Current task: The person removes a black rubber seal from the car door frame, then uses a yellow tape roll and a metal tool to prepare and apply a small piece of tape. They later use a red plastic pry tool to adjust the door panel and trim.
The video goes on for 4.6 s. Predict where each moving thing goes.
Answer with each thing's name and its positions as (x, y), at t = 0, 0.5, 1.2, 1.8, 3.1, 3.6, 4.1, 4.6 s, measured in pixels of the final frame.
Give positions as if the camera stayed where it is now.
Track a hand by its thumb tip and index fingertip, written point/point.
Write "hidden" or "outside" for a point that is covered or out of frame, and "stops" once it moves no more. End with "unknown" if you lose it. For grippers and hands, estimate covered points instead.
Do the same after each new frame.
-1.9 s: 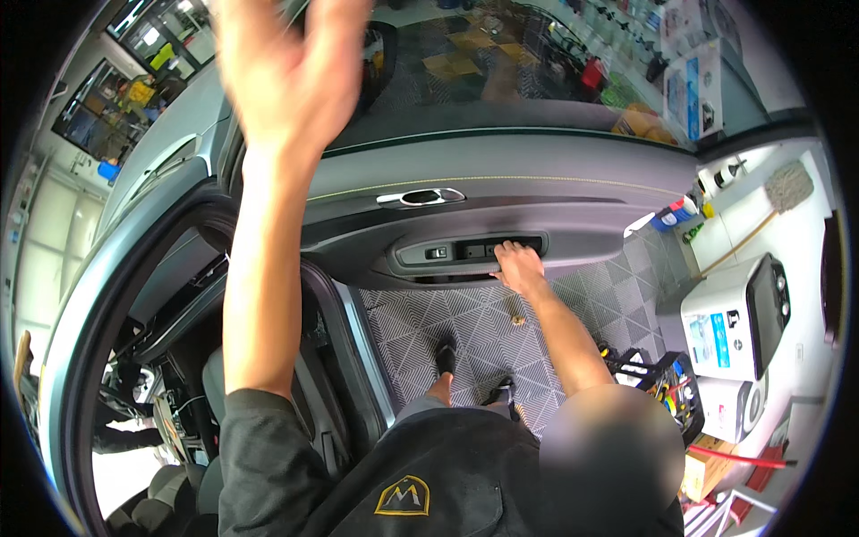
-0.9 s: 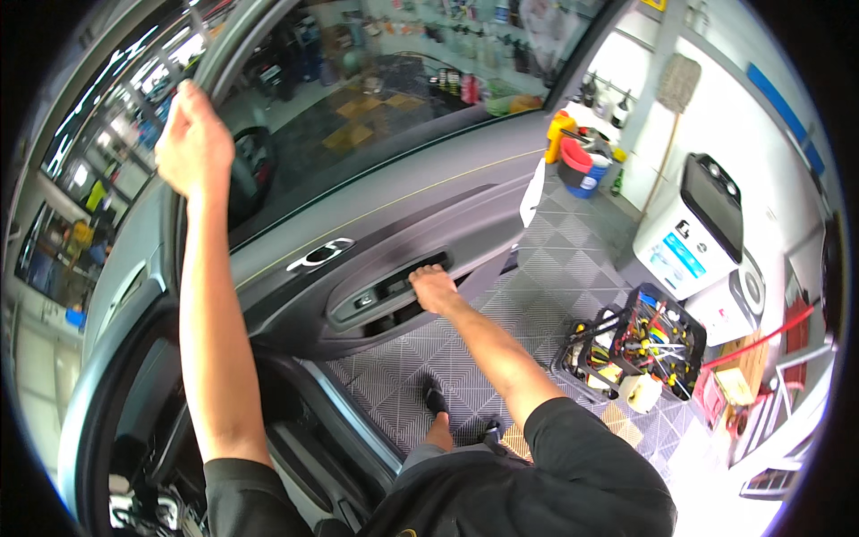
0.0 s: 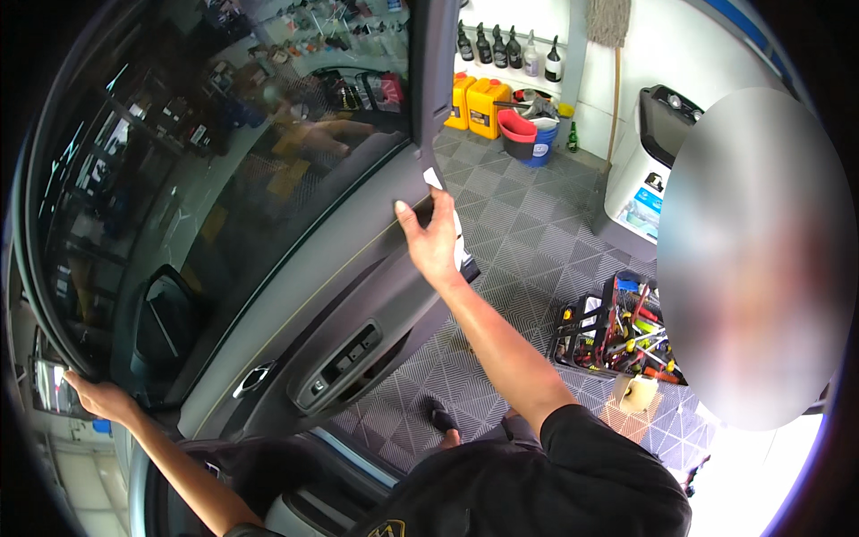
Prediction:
black rubber door seal: (83, 368) (83, 368) (83, 368) (169, 429) (170, 429) (166, 433) (171, 430) (182, 419)
left hand: (70, 371)/(71, 358) (74, 412)/(71, 387) (205, 408)/(198, 418) (216, 419)/(207, 414) (194, 416)/(196, 415) (188, 420)/(190, 417) (198, 417)/(200, 413) (215, 413)/(209, 409)
right hand: (399, 207)/(431, 180) (437, 194)/(440, 189) (441, 164)/(472, 159) (392, 180)/(444, 159) (390, 182)/(444, 163) (389, 188)/(440, 167) (394, 180)/(447, 159) (408, 263)/(430, 246)

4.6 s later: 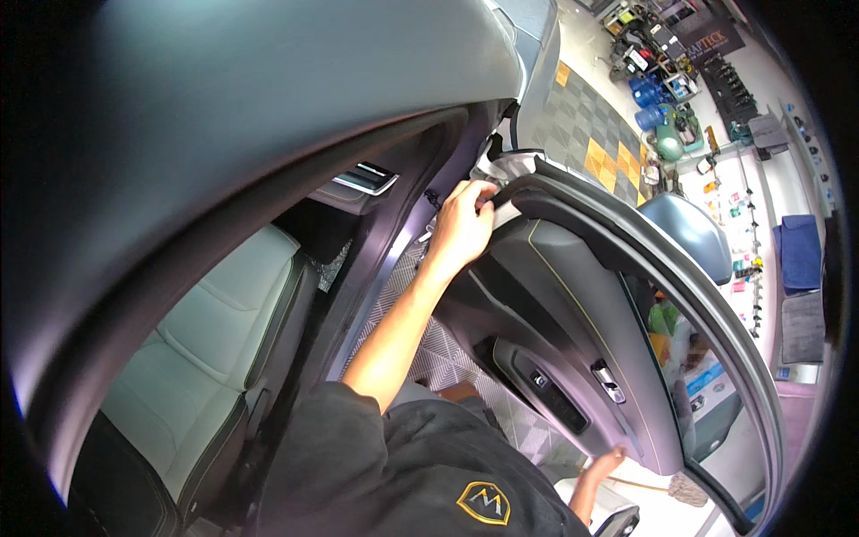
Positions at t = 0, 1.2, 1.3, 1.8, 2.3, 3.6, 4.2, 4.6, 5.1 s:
black rubber door seal: (540, 192) (548, 200) (549, 197) (553, 190) (554, 205) (559, 197) (555, 198) (562, 193) (562, 188)
left hand: (488, 206)/(491, 190) (502, 211)/(508, 189) (518, 207)/(511, 180) (525, 191)/(514, 181) (537, 184)/(524, 180) (493, 210)/(491, 193) (522, 236)/(511, 219) (506, 247)/(509, 229) (499, 249)/(511, 233)
right hand: (620, 444)/(620, 444) (540, 289)/(546, 267) (562, 296)/(568, 274) (588, 239)/(591, 206) (505, 297)/(514, 243) (490, 207)/(502, 196) (641, 261)/(658, 215) (643, 247)/(658, 239) (639, 220)/(654, 227)

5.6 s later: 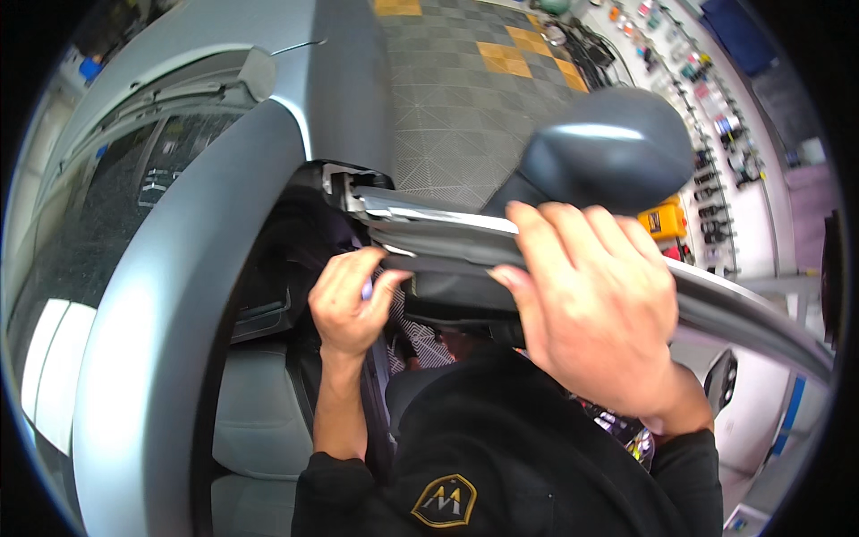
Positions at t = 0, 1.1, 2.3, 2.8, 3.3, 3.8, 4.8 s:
black rubber door seal: (436, 255) (723, 447) stops
small yellow and brown can: hidden (522, 353) (522, 353) (509, 343) (588, 418) (614, 461) (604, 454)
left hand: (398, 267)/(382, 259) (496, 341)/(471, 323) (523, 399)/(518, 383) (501, 347)/(506, 334) (578, 425)/(590, 413) (614, 470)/(628, 459) (609, 462)/(621, 457)
right hand: (530, 276)/(531, 222) (564, 440)/(562, 438) (621, 451)/(620, 451) (612, 454)/(617, 453) (614, 436)/(619, 429) (627, 451)/(618, 452) (600, 499)/(599, 496)

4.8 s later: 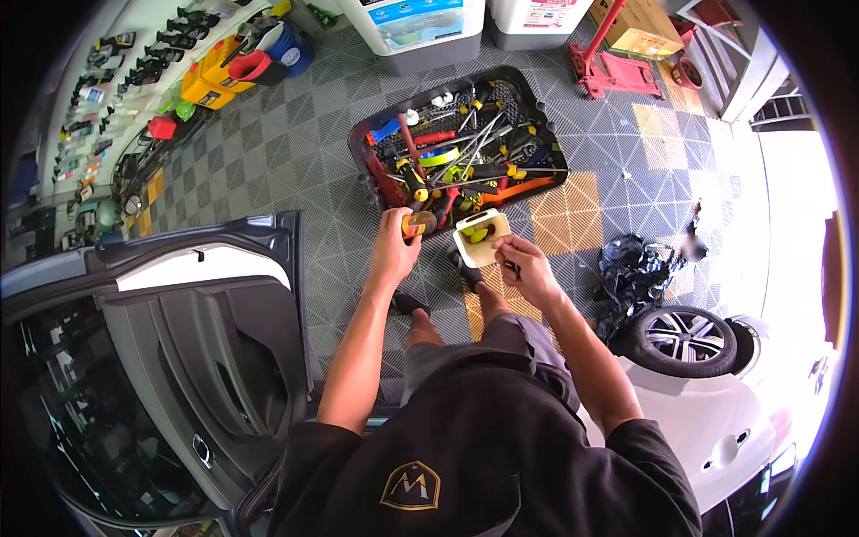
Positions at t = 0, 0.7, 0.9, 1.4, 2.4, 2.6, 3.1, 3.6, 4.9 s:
white tissue: (409, 118) (409, 118) (409, 118) (409, 118) (447, 128) (406, 174) (353, 306) (352, 397) (395, 407)
left hand: (419, 233)/(410, 209) (436, 217)/(423, 191) (402, 245)/(403, 205) outside (366, 430)/(354, 405) (348, 511)/(328, 491) outside outside (403, 405)/(391, 385)
right hand: (507, 244)/(498, 247) (550, 264)/(542, 260) (559, 267)/(551, 265) (494, 208)/(481, 212) (442, 129)/(451, 129) (417, 171)/(423, 171) (365, 301)/(369, 298) (361, 393)/(361, 390) (413, 411)/(413, 401)

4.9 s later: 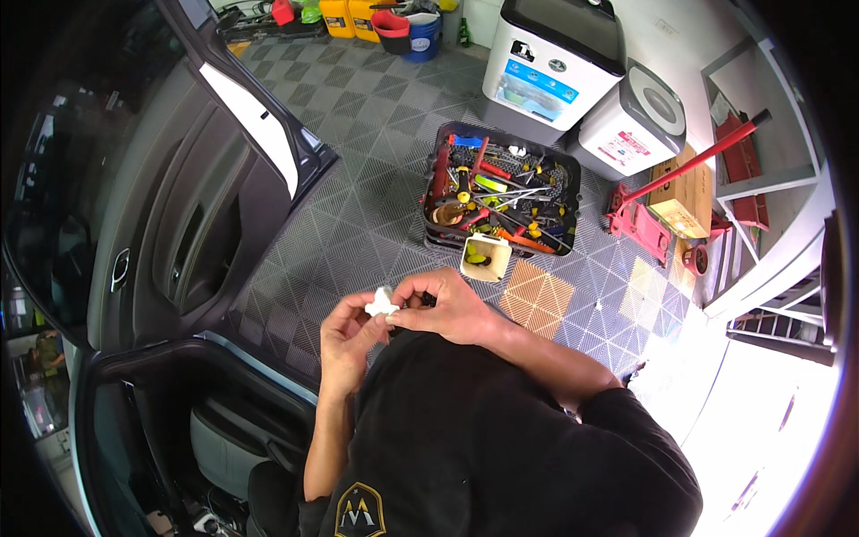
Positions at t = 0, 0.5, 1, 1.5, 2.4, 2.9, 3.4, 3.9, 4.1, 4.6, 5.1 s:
white tissue: (381, 303) (435, 273) (434, 291) (426, 303) (331, 324) (304, 347) (316, 345) (356, 312) (375, 299) (404, 293) (440, 282)
small black piece: hidden hidden hidden hidden (393, 281) (316, 339) (329, 329) (362, 300) hidden hidden hidden
left hand: (377, 315)/(376, 294) (405, 279)/(408, 274) (407, 285)/(408, 281) (411, 310)/(401, 292) (323, 312)/(333, 302) (310, 331)/(325, 326) (313, 328)/(328, 315) (336, 304)/(359, 290) (356, 295)/(371, 278) (398, 299)/(397, 283) (420, 285)/(433, 275)
right hand: (392, 317)/(394, 311) (462, 283)/(460, 281) (460, 286)/(457, 274) (447, 292)/(450, 283) (387, 291)/(396, 294) (324, 344)/(313, 334) (332, 329)/(322, 314) (372, 331)/(358, 287) (386, 307)/(375, 282) (411, 316)/(401, 297) (438, 287)/(434, 280)

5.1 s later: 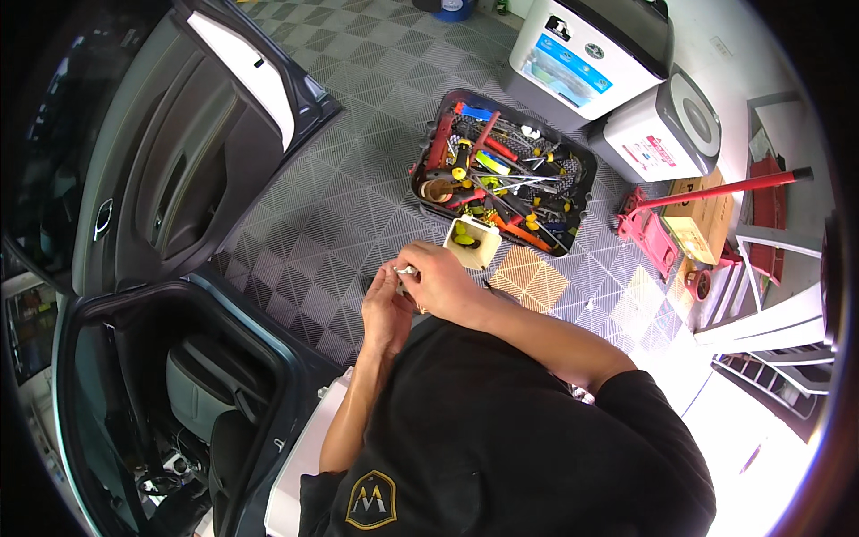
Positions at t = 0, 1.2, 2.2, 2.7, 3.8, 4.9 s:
white tissue: (405, 271) hidden hidden (279, 332) hidden (244, 332)
yellow tape roll: (493, 162) (493, 162) (391, 240) (336, 270) (288, 289) (293, 252)
left hand: (388, 268)/(404, 258) (352, 283)/(367, 311) (399, 288)/(397, 271) (305, 313)/(318, 296) (263, 354)/(260, 338) (268, 313)/(275, 297)
right hand: (404, 275)/(401, 267) (440, 238)/(433, 227) (413, 289)/(401, 269) (345, 323)/(336, 314) (253, 360)/(246, 348) (302, 314)/(276, 294)

